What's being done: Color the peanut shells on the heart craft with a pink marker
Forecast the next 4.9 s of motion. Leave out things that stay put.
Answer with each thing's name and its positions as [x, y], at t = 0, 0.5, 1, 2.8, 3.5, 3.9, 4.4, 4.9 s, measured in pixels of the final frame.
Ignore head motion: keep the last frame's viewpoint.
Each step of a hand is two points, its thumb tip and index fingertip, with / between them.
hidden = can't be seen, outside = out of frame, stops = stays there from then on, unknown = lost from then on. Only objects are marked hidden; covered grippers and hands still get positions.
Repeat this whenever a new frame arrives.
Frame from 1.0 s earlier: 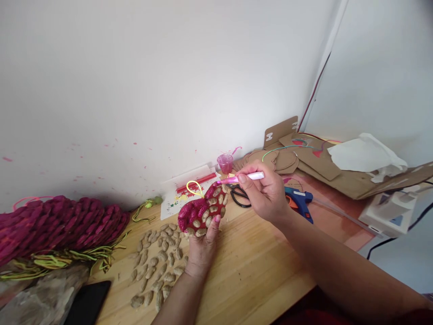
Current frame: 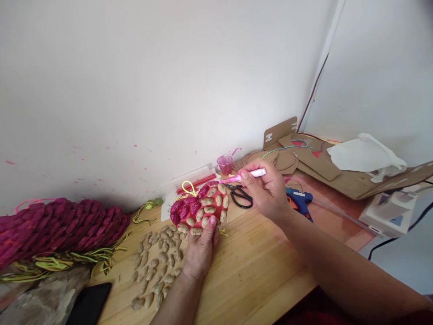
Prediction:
pink and white marker: [243, 176] [242, 177] [242, 177] [240, 178] [241, 176] [240, 177] [241, 177] [232, 184]
left hand: [214, 215]/[208, 230] [213, 215]/[207, 232] [214, 214]/[208, 228] [213, 213]/[206, 227] [216, 214]/[206, 226] [214, 213]/[206, 226] [215, 214]/[206, 221] [218, 214]/[210, 212]
right hand: [243, 172]/[243, 176] [242, 173]/[242, 177] [242, 174]/[241, 176] [239, 173]/[239, 178] [241, 171]/[241, 176] [241, 173]/[241, 177] [240, 173]/[241, 178] [229, 182]/[231, 183]

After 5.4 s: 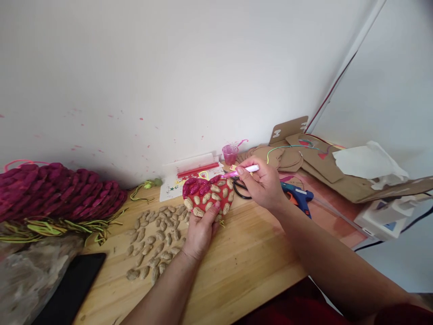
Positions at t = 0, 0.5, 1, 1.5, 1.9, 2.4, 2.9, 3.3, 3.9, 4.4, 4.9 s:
pink and white marker: [240, 172] [237, 172] [237, 174] [239, 172] [239, 172] [234, 175] [233, 178] [232, 178] [235, 175] [236, 175] [239, 171]
right hand: [238, 169]/[239, 172] [236, 169]/[238, 172] [236, 170]/[237, 173] [237, 168]/[239, 172] [236, 168]/[238, 171] [233, 174]/[235, 176] [231, 177]/[232, 179] [229, 178]/[230, 180] [233, 175]/[234, 176] [234, 173]/[235, 175] [236, 170]/[237, 172]

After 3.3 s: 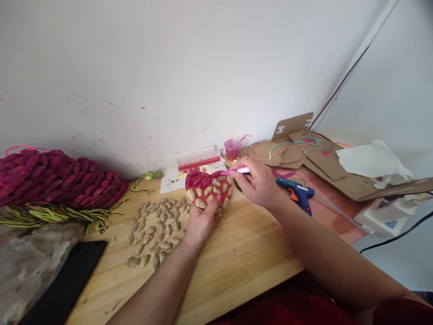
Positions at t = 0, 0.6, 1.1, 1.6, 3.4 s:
pink and white marker: [234, 172] [238, 168] [238, 168] [242, 165] [243, 165]
right hand: [231, 171]/[232, 173] [235, 169]/[236, 170] [237, 167]/[237, 168] [238, 163]/[239, 166] [239, 163]/[240, 166]

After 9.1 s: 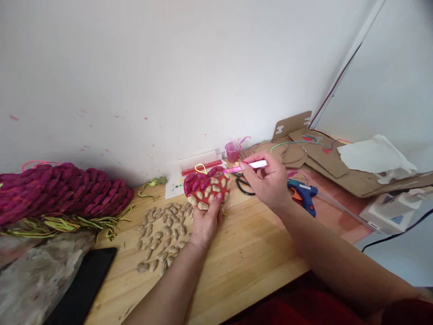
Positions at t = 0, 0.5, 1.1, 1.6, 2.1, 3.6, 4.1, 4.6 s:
pink and white marker: [244, 167] [240, 172] [241, 169] [236, 174] [240, 170] [237, 175] [237, 175] [240, 173]
left hand: [223, 192]/[216, 206] [224, 192]/[216, 207] [220, 192]/[212, 205] [220, 192]/[214, 205] [220, 192]/[213, 204] [223, 193]/[215, 208] [222, 193]/[218, 187] [222, 194]/[219, 187]
right hand: [241, 165]/[244, 165] [236, 172]/[239, 172] [237, 170]/[240, 170] [234, 174]/[236, 174] [237, 171]/[239, 171] [233, 175]/[235, 175] [234, 176]/[236, 178] [237, 173]/[239, 174]

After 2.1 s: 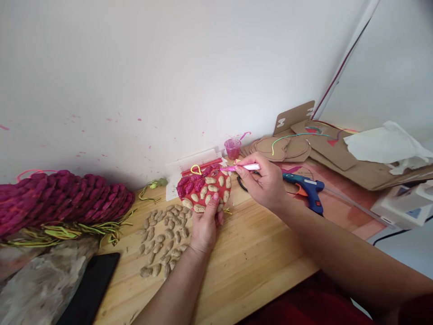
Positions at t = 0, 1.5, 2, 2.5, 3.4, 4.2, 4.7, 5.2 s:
pink and white marker: [240, 168] [237, 174] [237, 174] [241, 171] [241, 170] [249, 163] stops
left hand: [220, 192]/[214, 204] [223, 193]/[216, 209] [223, 193]/[219, 187] [223, 194]/[220, 186] [225, 193]/[220, 184] [224, 195]/[220, 188] stops
right hand: [237, 169]/[239, 169] [233, 174]/[235, 174] [234, 174]/[236, 177] [237, 171]/[239, 172] [236, 169]/[240, 170] [243, 161]/[248, 164] stops

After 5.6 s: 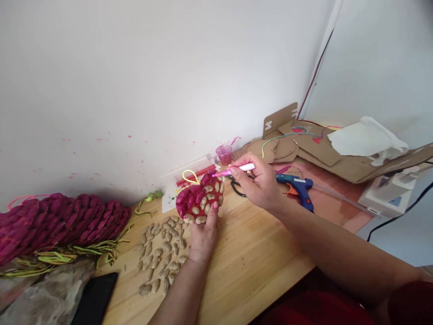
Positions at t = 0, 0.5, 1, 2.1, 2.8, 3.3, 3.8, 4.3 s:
pink and white marker: [234, 171] [235, 168] [233, 171] [234, 169] [231, 173] [228, 178] stops
left hand: [215, 202]/[213, 197] [216, 202]/[209, 193] [218, 200]/[213, 191] [215, 201]/[215, 203] [212, 199]/[209, 214] stops
right hand: [230, 168]/[235, 170] [232, 166]/[234, 168] [226, 170]/[229, 169] [231, 165]/[234, 169] [228, 174]/[228, 175] stops

